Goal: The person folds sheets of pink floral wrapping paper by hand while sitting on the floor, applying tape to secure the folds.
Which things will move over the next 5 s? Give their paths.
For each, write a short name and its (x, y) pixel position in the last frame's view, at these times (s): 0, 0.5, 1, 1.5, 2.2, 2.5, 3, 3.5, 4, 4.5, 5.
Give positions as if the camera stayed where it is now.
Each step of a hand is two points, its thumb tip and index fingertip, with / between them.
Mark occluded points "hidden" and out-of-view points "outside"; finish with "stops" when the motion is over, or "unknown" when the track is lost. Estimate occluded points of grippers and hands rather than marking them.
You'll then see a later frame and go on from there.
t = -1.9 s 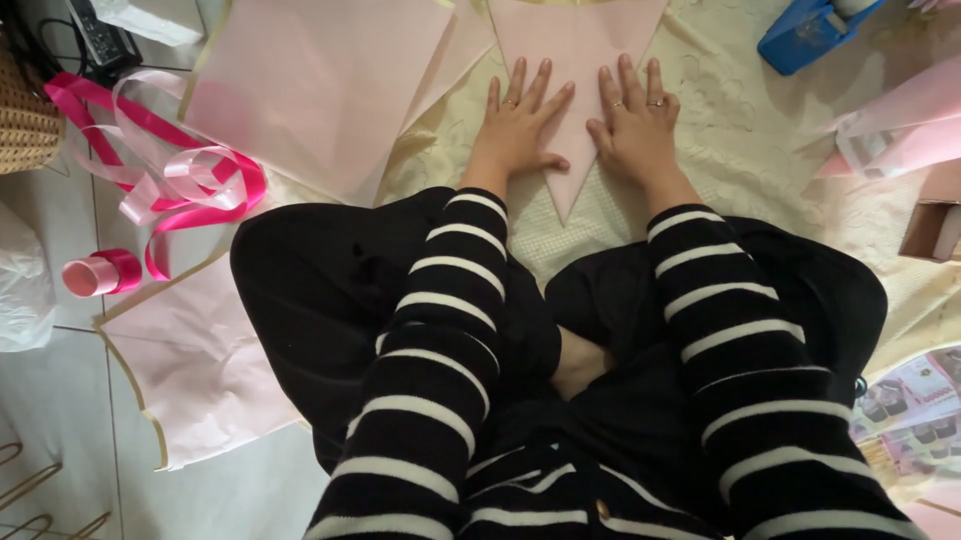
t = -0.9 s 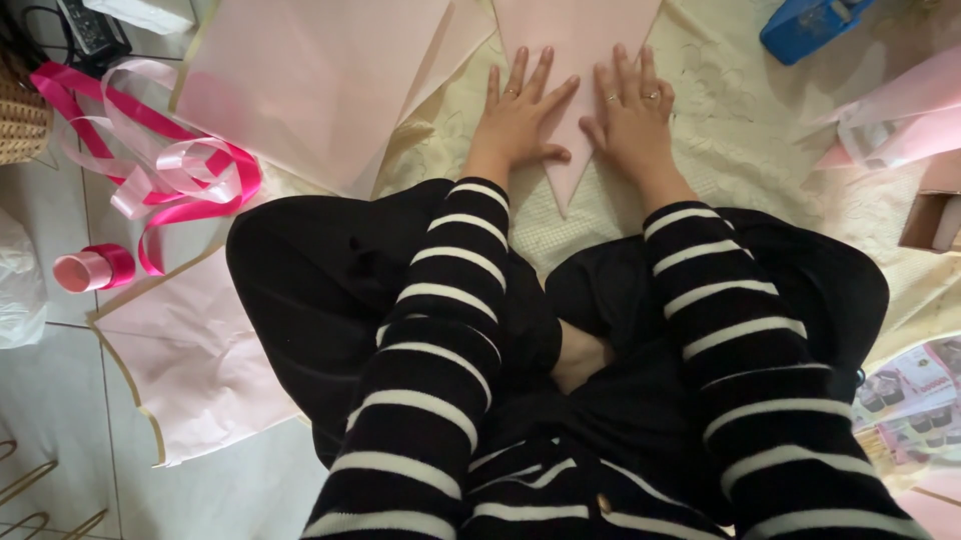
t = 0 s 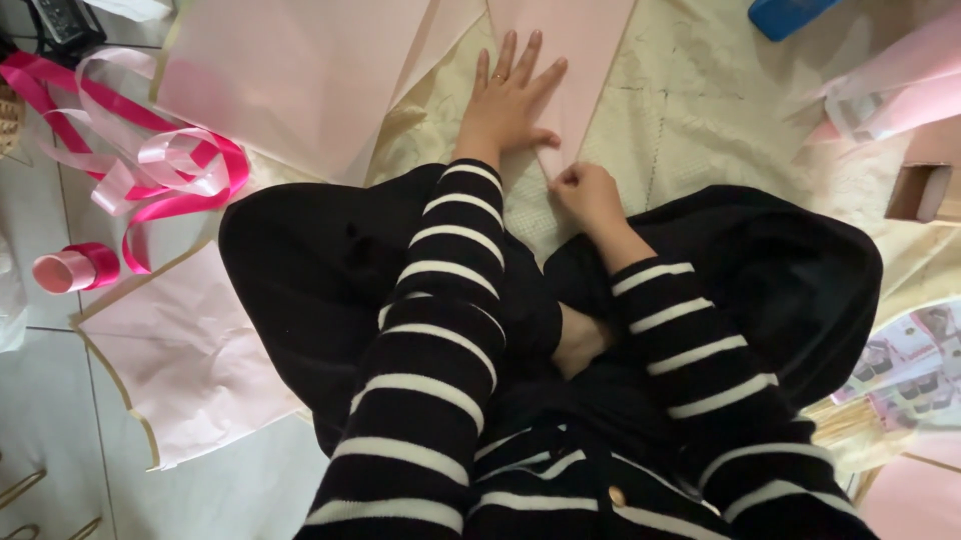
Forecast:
folded pink wrapping paper sheet with gold edge: (571, 52) (566, 57) (566, 62) (565, 67) (563, 71) (563, 73) (562, 75) stops
left hand: (561, 144)/(565, 58) (558, 148)/(563, 61) (557, 148)/(559, 59) (558, 149)/(559, 57) (555, 162)/(561, 63) stops
right hand: (556, 183)/(556, 190) (544, 194)/(560, 205) (576, 159)/(573, 144) (548, 185)/(567, 147) (561, 172)/(565, 141) (559, 180)/(565, 140) (556, 183)/(564, 139) (546, 187)/(563, 145) (544, 189)/(562, 145) (564, 206)/(561, 141) (542, 194)/(561, 143)

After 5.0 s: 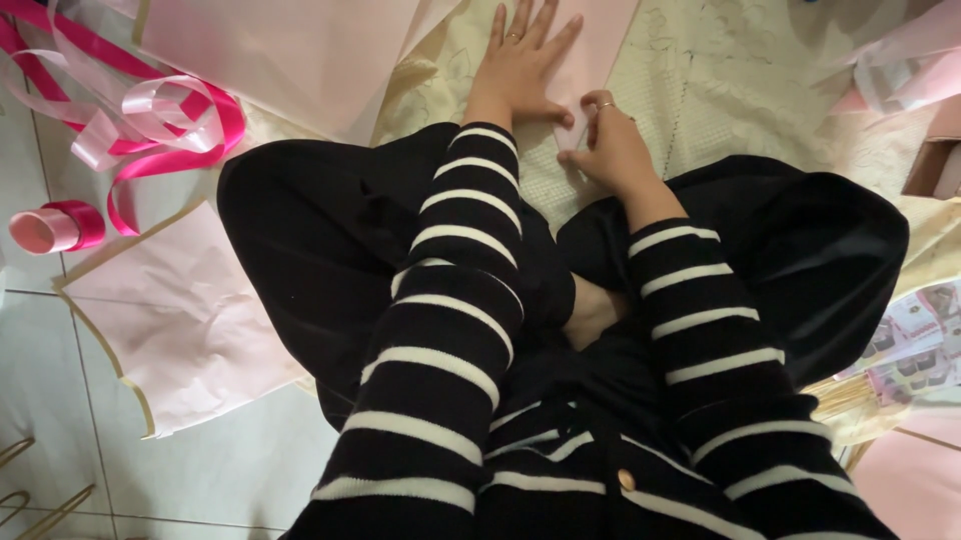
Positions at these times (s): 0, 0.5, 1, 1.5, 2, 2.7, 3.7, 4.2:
left hand: (575, 122)/(580, 15) (588, 117)/(587, 19) (598, 108)/(590, 21) (585, 75)/(580, 11) (587, 71)/(579, 9) (587, 80)/(578, 14) (575, 149)/(571, 35) (575, 160)/(573, 35)
right hand: (560, 158)/(581, 104) (561, 160)/(584, 105) (576, 147)/(591, 108) (578, 148)/(592, 109) (581, 138)/(592, 108) (585, 134)/(592, 109) (584, 129)/(597, 71) (580, 128)/(595, 63)

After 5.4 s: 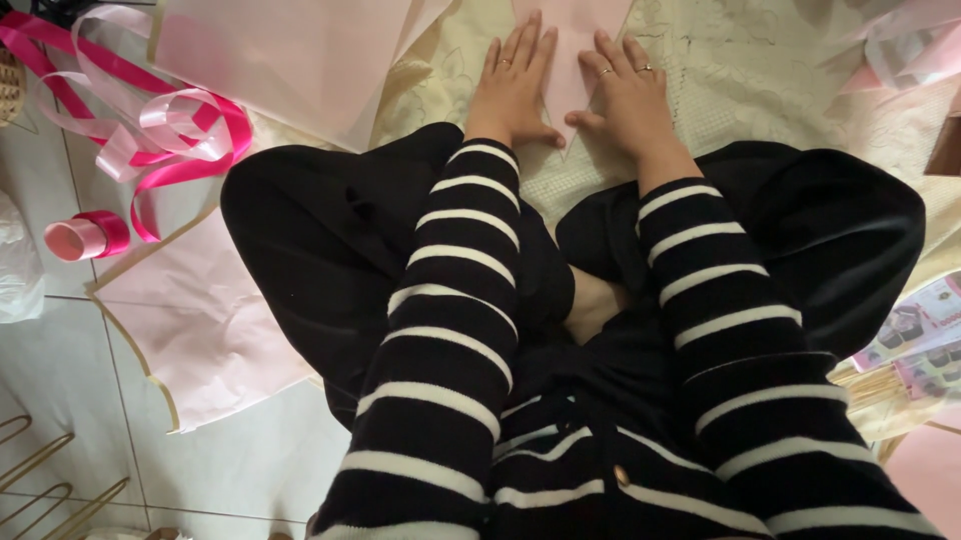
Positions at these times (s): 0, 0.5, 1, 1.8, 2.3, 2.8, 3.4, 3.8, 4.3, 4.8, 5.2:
left hand: (564, 144)/(552, 26) (562, 143)/(543, 15) (563, 145)/(567, 16) (565, 147)/(568, 21) (560, 156)/(568, 22) (559, 156)/(567, 21) (559, 154)/(567, 18) (559, 156)/(582, 23) (562, 152)/(579, 19) (561, 144)/(570, 15) (556, 142)/(568, 13)
right hand: (568, 119)/(581, 53) (567, 120)/(580, 56) (570, 121)/(585, 56) (573, 136)/(590, 48) (571, 137)/(589, 48) (575, 126)/(589, 45) (572, 126)/(593, 44) (573, 126)/(591, 44) (576, 128)/(595, 44) (573, 128)/(594, 44) (565, 161)/(566, 151)

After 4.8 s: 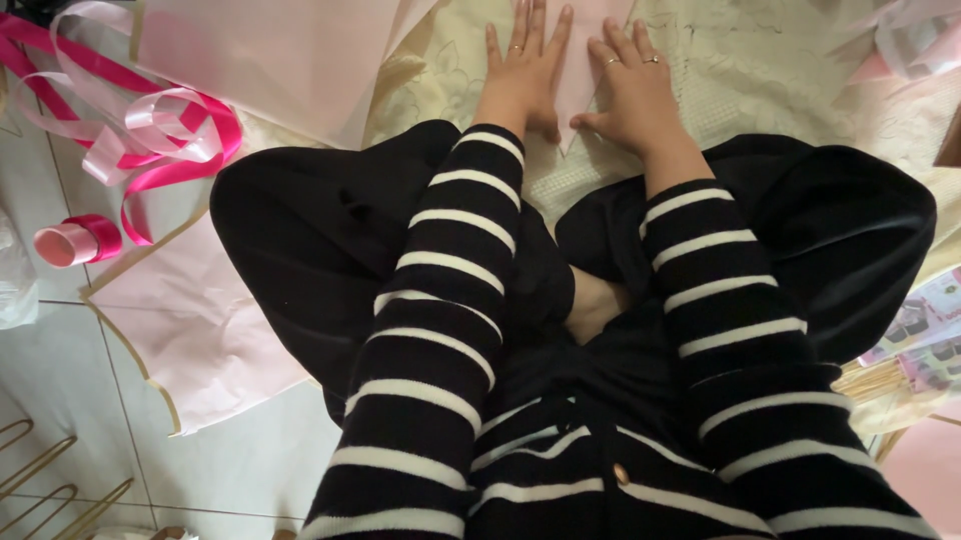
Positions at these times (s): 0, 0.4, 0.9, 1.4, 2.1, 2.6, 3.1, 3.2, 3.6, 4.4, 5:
folded pink wrapping paper sheet with gold edge: (581, 33) (586, 32) (600, 30) (603, 32) (581, 29) (577, 32) (576, 32) (575, 31) (574, 33) (587, 28) (585, 26)
right hand: (571, 124)/(593, 36) (564, 157)/(565, 147) (585, 146)/(579, 133) (635, 83)/(679, 47) (574, 58)/outside (592, 64)/outside (583, 64)/(585, 3) (581, 63)/(582, 6) (581, 63)/(583, 7) (562, 128)/(583, 73) (562, 137)/(586, 69)

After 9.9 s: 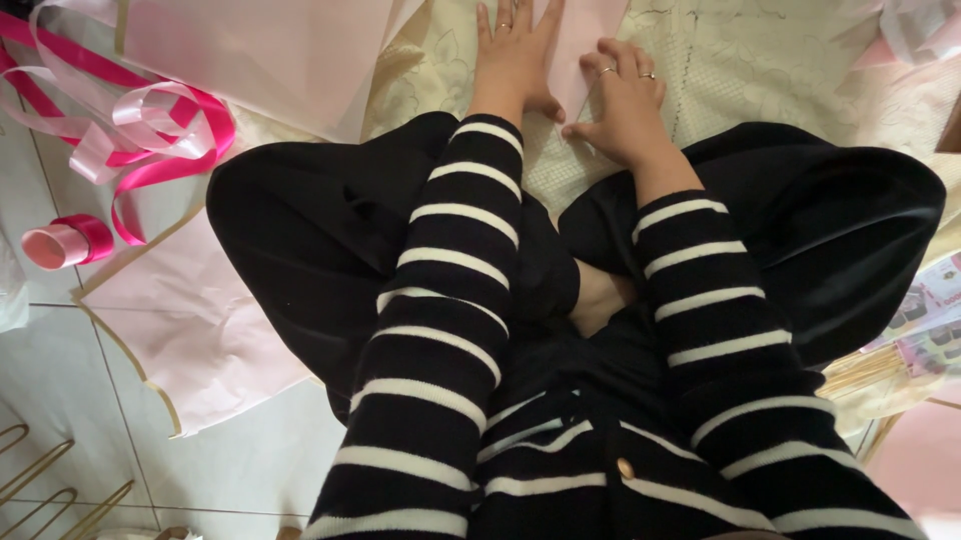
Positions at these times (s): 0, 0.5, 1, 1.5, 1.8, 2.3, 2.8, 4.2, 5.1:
folded pink wrapping paper sheet with gold edge: (577, 27) (580, 20) (588, 14) outside outside outside outside outside outside
left hand: (561, 119)/outside (561, 117)/outside (560, 101)/outside (581, 66)/outside (547, 51)/outside (458, 9)/(466, 19) (511, 29)/(481, 23) (550, 85)/outside (545, 113)/outside
right hand: (560, 132)/(584, 62) (565, 131)/(584, 64) (566, 110)/(580, 71) (588, 64)/(614, 15) (654, 62)/(671, 11) outside/(769, 2) (652, 56)/(661, 58) (607, 68)/outside (586, 60)/outside

